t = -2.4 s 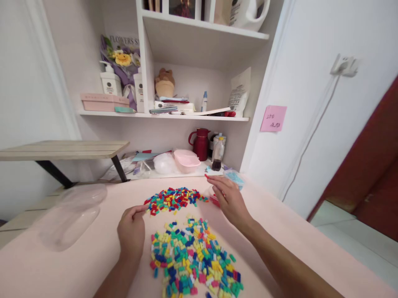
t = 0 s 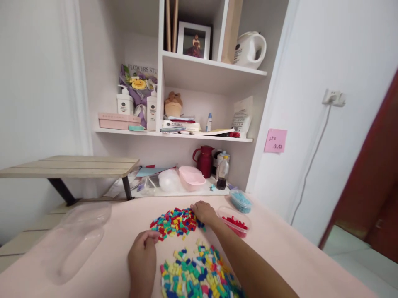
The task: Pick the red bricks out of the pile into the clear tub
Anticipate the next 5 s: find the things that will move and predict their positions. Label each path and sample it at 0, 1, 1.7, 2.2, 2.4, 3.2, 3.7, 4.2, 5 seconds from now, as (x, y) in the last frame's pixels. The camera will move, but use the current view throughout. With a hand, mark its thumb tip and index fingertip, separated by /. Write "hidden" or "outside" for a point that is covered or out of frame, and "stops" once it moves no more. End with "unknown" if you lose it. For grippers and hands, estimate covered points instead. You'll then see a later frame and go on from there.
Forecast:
left hand: (152, 240)/(158, 238) (153, 240)/(161, 237) (154, 240)/(162, 238) (155, 241)/(162, 239) (155, 241)/(162, 238) (156, 241)/(163, 239) stops

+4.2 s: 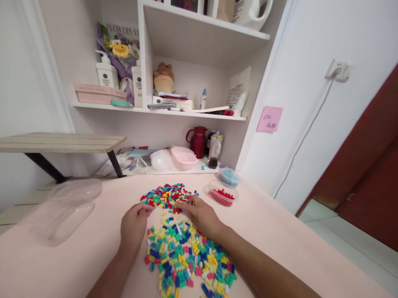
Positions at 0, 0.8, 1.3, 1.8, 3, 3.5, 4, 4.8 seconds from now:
small red brick: hidden (182, 213) (181, 214) (221, 181) hidden hidden hidden hidden
right hand: (188, 213)/(178, 205) (187, 215)/(183, 214) (185, 214)/(183, 214) (225, 183)/(224, 183) (199, 205)/(192, 202) (199, 204)/(192, 203) (196, 206)/(190, 206) (196, 209)/(189, 210)

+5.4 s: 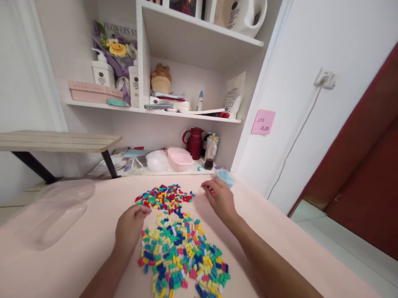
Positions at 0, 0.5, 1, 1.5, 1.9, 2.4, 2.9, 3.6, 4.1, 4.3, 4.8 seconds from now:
small red brick: hidden hidden hidden hidden hidden hidden (187, 203) (187, 208) (207, 188) hidden hidden
right hand: (206, 188)/(202, 188) (203, 197)/(194, 194) (184, 213)/(174, 212) (187, 216)/(177, 218) (184, 214)/(174, 213) (192, 210)/(185, 211) (193, 207)/(186, 206) (195, 212)/(188, 210) (208, 189)/(206, 189) (223, 183)/(218, 179) (177, 224)/(170, 209)

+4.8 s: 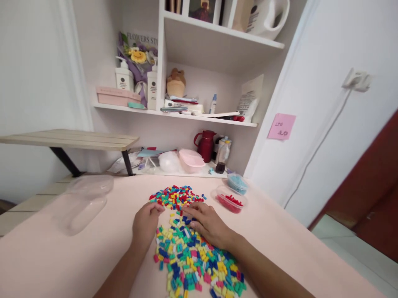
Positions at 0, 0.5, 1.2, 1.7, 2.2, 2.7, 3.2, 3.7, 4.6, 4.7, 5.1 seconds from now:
small red brick: hidden hidden (202, 212) (230, 189) hidden hidden hidden hidden hidden hidden hidden
small red brick: hidden hidden hidden hidden hidden hidden hidden (203, 207) (201, 210) (201, 209) (228, 187)
right hand: (191, 224)/(183, 209) (201, 209)/(198, 214) (208, 212)/(203, 212) (231, 192)/(225, 185) (206, 208)/(198, 202) (206, 207)/(200, 205) (204, 207)/(201, 205) (205, 210)/(204, 211) (203, 211)/(202, 210) (203, 211)/(203, 210) (229, 190)/(229, 191)

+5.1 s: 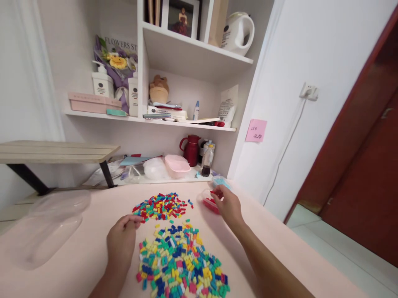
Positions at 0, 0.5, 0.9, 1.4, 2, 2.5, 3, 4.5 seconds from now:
small red brick: hidden hidden hidden hidden (184, 219) (211, 190) hidden hidden
right hand: (213, 195)/(213, 196) (196, 213)/(190, 211) (189, 219)/(182, 218) (190, 214)/(184, 209) (189, 219)/(185, 218) (215, 193)/(212, 191) (188, 216)/(182, 209) (191, 220)/(184, 220)

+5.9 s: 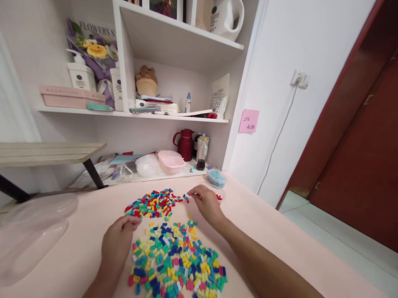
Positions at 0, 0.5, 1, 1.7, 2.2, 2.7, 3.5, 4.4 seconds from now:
small red brick: hidden hidden hidden (185, 207) (185, 210) (204, 184) hidden hidden
right hand: (196, 197)/(188, 197) (199, 197)/(191, 193) (188, 209)/(182, 209) (192, 209)/(185, 209) (191, 210)/(184, 211) (207, 187)/(203, 187) (174, 223)/(168, 211) (181, 218)/(177, 218)

